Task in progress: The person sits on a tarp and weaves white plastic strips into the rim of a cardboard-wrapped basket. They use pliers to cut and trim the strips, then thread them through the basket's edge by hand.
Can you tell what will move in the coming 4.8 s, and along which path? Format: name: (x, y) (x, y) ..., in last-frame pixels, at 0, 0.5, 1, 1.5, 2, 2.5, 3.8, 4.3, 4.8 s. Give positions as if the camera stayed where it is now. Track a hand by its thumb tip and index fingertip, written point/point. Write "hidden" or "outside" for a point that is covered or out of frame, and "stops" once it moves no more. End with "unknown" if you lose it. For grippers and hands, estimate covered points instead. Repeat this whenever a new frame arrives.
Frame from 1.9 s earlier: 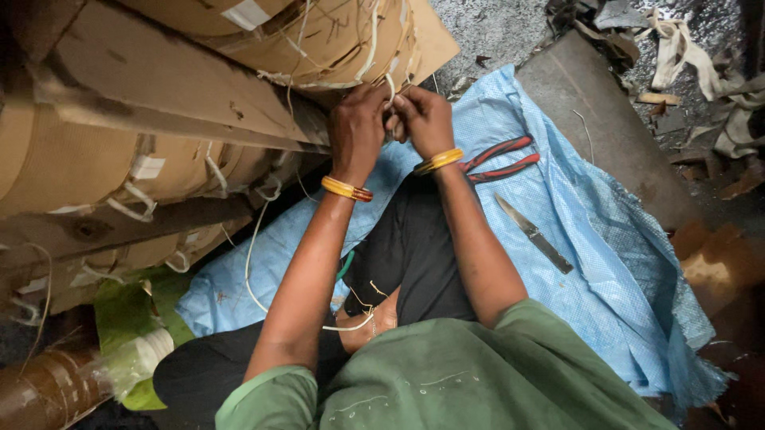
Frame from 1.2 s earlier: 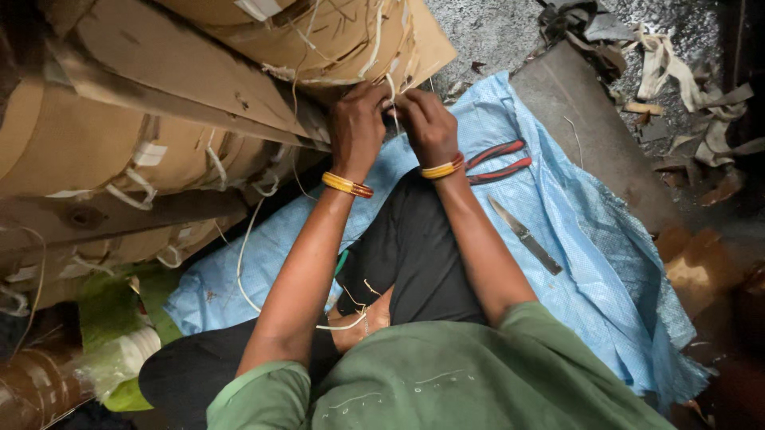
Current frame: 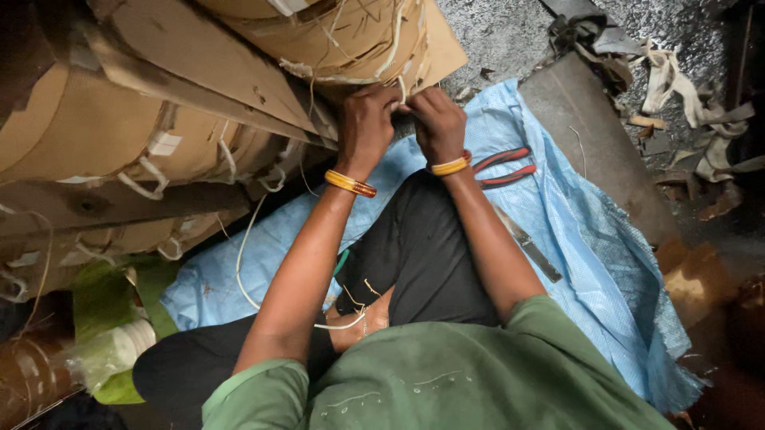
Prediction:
left hand: (396, 102)/(400, 97) (395, 99)/(403, 93) (397, 98)/(404, 91) (400, 99)/(405, 93) (398, 98)/(405, 93) (399, 95)/(406, 92) (402, 93)/(413, 81) unknown
right hand: (402, 105)/(406, 99) (413, 109)/(419, 89) (419, 95)/(419, 100) (409, 93)/(406, 114) (406, 99)/(411, 104) (407, 109)/(413, 96) (415, 104)/(415, 92) (349, 229)/(346, 214) (322, 269)/(318, 254)

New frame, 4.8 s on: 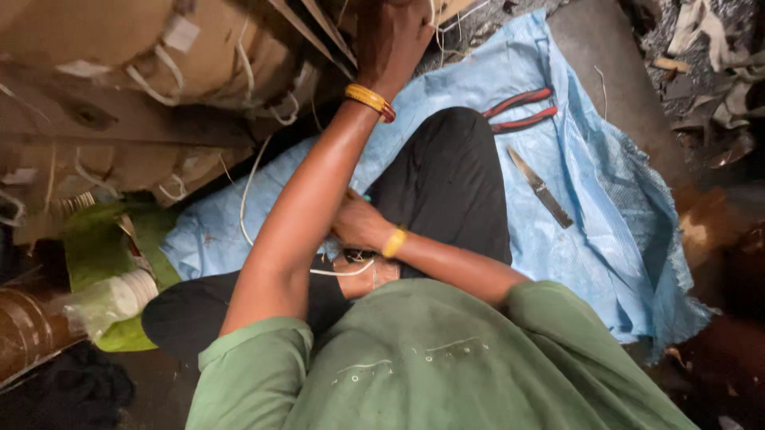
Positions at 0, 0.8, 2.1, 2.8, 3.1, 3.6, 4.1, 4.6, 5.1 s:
green-handled cutting pliers: hidden (428, 75) (396, 202) (514, 226) stops
dark-handled knife: (540, 189) (540, 189) (540, 189) (537, 179) (558, 139) outside outside outside (471, 1)
right hand: (316, 220)/(312, 204) (408, 78)/(407, 60) (378, 164)/(372, 158) (526, 169)/(540, 160) (555, 129)/(551, 130) outside outside (453, 11)/outside (487, 22)/(485, 33)

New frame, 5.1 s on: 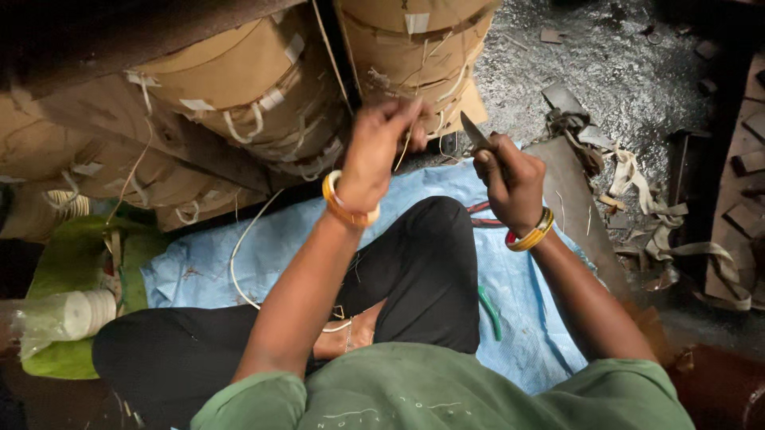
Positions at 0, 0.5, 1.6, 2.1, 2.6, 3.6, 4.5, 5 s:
green-handled cutting pliers: (489, 311) (489, 311) (489, 311) (489, 311) (489, 311) (501, 317) (367, 306) (368, 308)
dark-handled knife: (477, 135) (466, 115) hidden (491, 186) (514, 274) (522, 278) stops
long white plastic strip: (232, 269) (232, 269) (232, 269) (232, 269) (232, 269) (265, 306) (285, 310) (281, 315)
left hand: (410, 108)/(428, 124) (415, 131)/(402, 89) (450, 150)/(462, 162) (452, 148)/(467, 144) (440, 129)/(456, 145) (319, 340)/(324, 326) (350, 292)/(357, 288) (348, 298)/(349, 279)
right hand: (486, 150)/(484, 157) (480, 137)/(472, 125) (489, 135)/(480, 126) (503, 196)/(504, 196) (518, 282)/(519, 285) (509, 314)/(523, 316) (380, 317)/(380, 284) (371, 323)/(370, 296)

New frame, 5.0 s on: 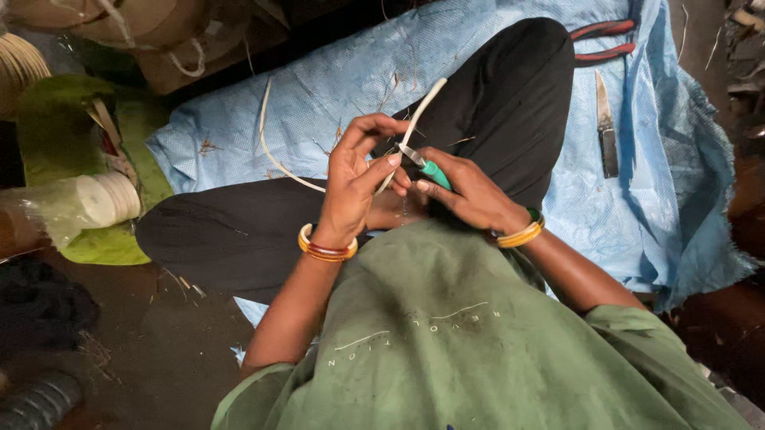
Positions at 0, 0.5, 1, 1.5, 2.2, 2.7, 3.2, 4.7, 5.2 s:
green-handled cutting pliers: (428, 168) (425, 172) (435, 162) (403, 155) (406, 159) (423, 152) (430, 158) (361, 94) (361, 94)
long white plastic strip: (311, 185) (317, 186) (317, 181) (313, 159) (371, 157) (359, 158) (304, 161) hidden hidden
short white plastic strip: hidden hidden hidden hidden (375, 22) (413, 97) (415, 98) hidden (549, 34)
short curved white plastic strip: hidden hidden hidden hidden hidden hidden (424, 90) hidden (523, 42)
left hand: (394, 159)/(394, 135) (398, 162)/(415, 139) (384, 137)/(393, 103) (394, 76)/(403, 36) (389, 70)/(391, 22) (389, 157)/(407, 129) (399, 163)/(415, 136) unknown
right hand: (418, 188)/(413, 158) (416, 190)/(406, 176) (428, 181)/(420, 158) (412, 171)/(399, 134) (415, 170)/(418, 153) (416, 164)/(424, 146) (415, 170)/(414, 162) unknown

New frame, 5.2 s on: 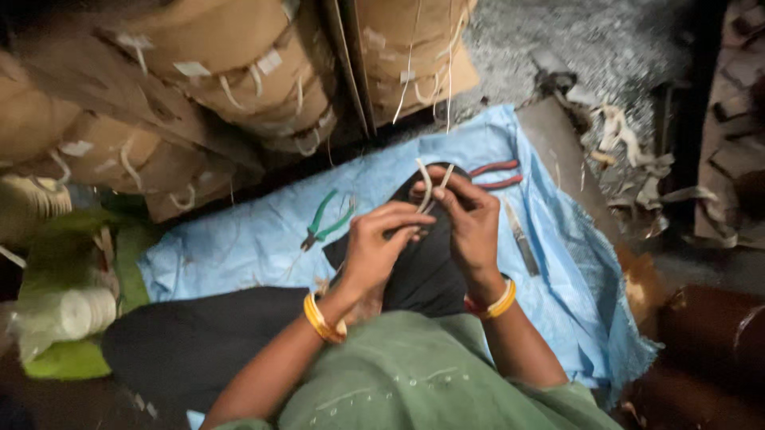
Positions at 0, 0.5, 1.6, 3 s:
short white plastic strip: (446, 179) (436, 217) (414, 178) (421, 86)
short curved white plastic strip: (427, 185) (425, 265) stops
left hand: (414, 229)/(429, 220) (395, 71)/(404, 43) (415, 39)/(428, 44) (425, 38)/(415, 38)
right hand: (438, 188)/(434, 171) (449, 225)/(439, 212) (409, 166)/(404, 142) (417, 87)/(409, 82)

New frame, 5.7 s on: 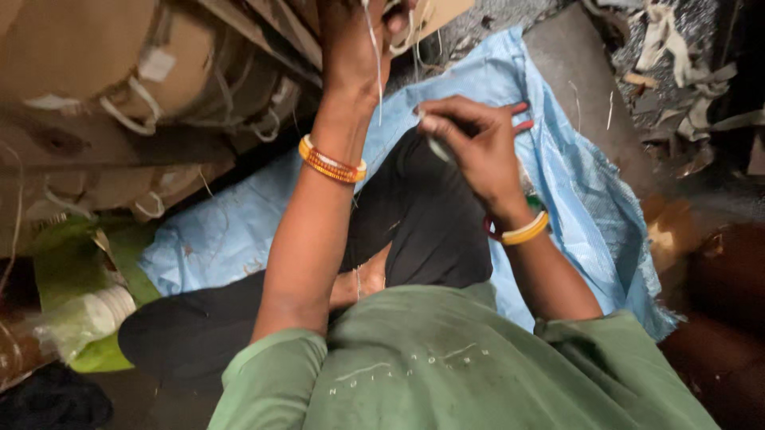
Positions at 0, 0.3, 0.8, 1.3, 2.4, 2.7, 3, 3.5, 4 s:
short curved white plastic strip: (436, 146) (431, 156) (433, 139) (423, 6) outside outside outside outside outside
left hand: outside outside outside outside outside outside outside outside (358, 13)/outside
right hand: (427, 123)/(422, 114) (420, 134)/(412, 126) (428, 113)/(419, 107) outside outside outside outside outside outside

